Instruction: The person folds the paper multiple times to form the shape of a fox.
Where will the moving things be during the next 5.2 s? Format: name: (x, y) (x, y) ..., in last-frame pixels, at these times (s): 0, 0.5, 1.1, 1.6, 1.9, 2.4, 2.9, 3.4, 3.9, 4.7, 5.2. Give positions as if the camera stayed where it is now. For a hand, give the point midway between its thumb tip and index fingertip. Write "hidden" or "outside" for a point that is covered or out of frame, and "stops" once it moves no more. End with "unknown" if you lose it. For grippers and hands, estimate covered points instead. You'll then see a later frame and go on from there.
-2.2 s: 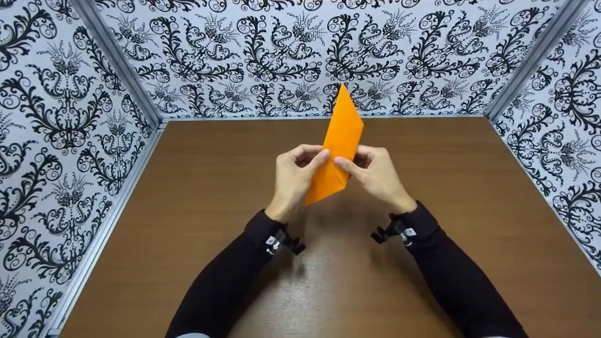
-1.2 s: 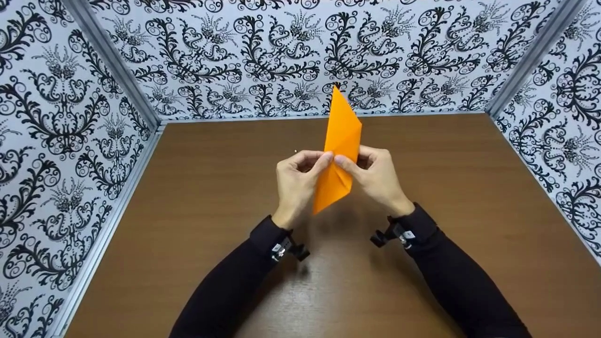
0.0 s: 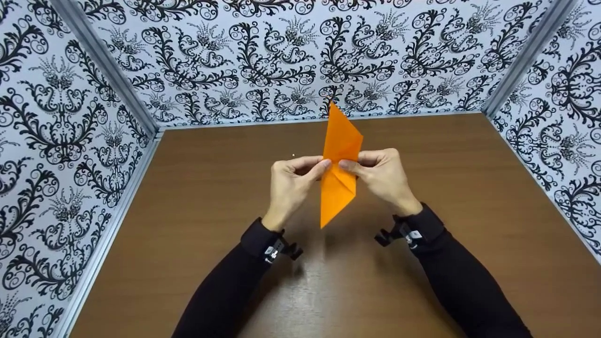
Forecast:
orange origami paper: (340, 165) (343, 164) (345, 166) (346, 167) (347, 168) (342, 158) (334, 155) (331, 154) (328, 153) (322, 151) (321, 149)
left hand: (331, 163) (333, 165) (336, 168) (339, 171) (340, 171) (334, 165) (328, 159) (322, 156) (318, 154) (313, 150) (312, 150)
right hand: (342, 163) (347, 159) (353, 151) (359, 146) (362, 145) (348, 158) (343, 164) (340, 170) (335, 175) (330, 184) (330, 185)

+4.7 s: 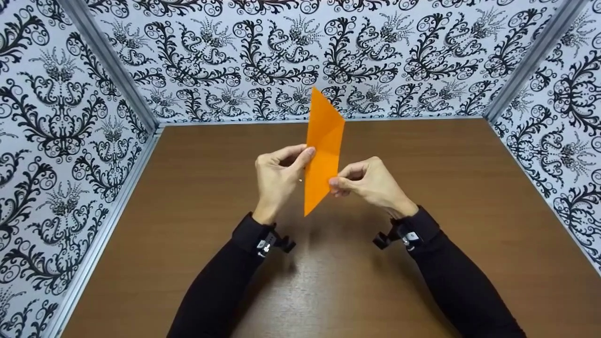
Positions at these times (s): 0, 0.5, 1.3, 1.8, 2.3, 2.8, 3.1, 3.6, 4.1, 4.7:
orange origami paper: (324, 152) (322, 150) (321, 156) (328, 179) (327, 199) (329, 203) (329, 205) (333, 198) (336, 194) (340, 194)
left hand: (314, 151) (314, 151) (313, 153) (322, 174) (325, 193) (327, 195) (327, 196) (329, 195) (332, 204) (333, 203)
right hand: (331, 185) (330, 187) (345, 168) (364, 151) (353, 181) (345, 198) (344, 203) (349, 199) (353, 195) (360, 194)

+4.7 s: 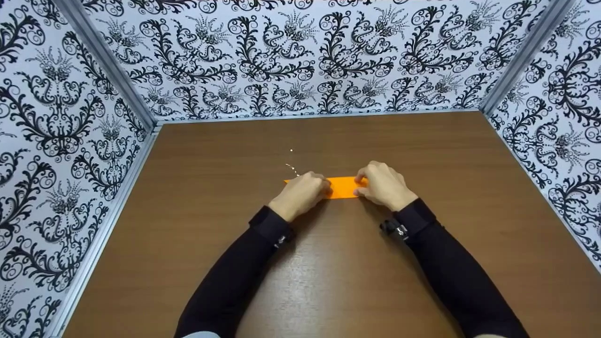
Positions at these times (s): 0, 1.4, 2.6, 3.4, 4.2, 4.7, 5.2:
right hand: (357, 188) (363, 178) (345, 202) (342, 211) (339, 216) (351, 186) (345, 187)

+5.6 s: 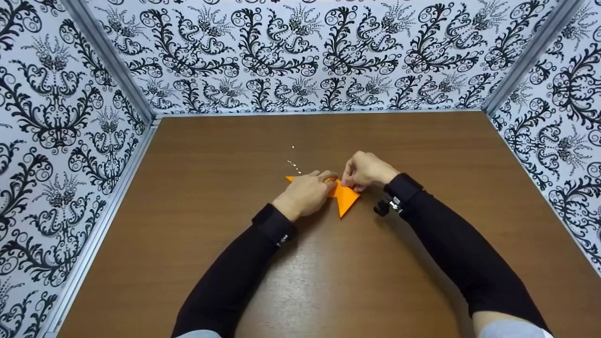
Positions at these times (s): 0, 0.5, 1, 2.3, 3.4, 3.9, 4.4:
left hand: (335, 191) (333, 190) (333, 191) (333, 191) (334, 191) (307, 181) (305, 184)
right hand: (346, 187) (343, 183) (347, 185) (363, 199) (342, 197) stops

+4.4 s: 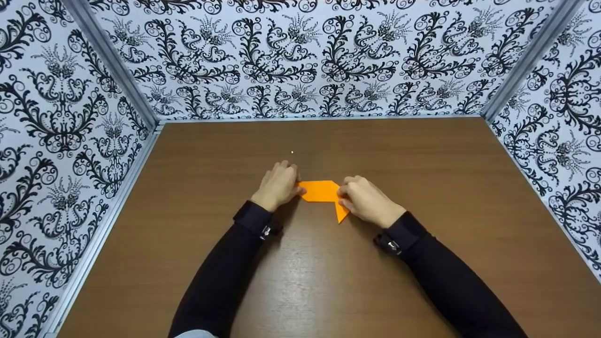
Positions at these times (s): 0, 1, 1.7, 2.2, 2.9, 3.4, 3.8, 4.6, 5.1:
left hand: (304, 189) (319, 192) (327, 200) (331, 203) (332, 213) (329, 208) (328, 199) (325, 205) (323, 199)

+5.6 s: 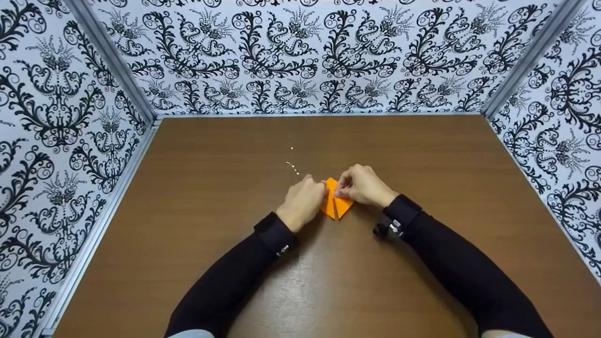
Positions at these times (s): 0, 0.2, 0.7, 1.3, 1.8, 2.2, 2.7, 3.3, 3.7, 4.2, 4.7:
left hand: (324, 196) (326, 195) (327, 198) (326, 201) (330, 193) (327, 186) (327, 191) (318, 202) (310, 206) stops

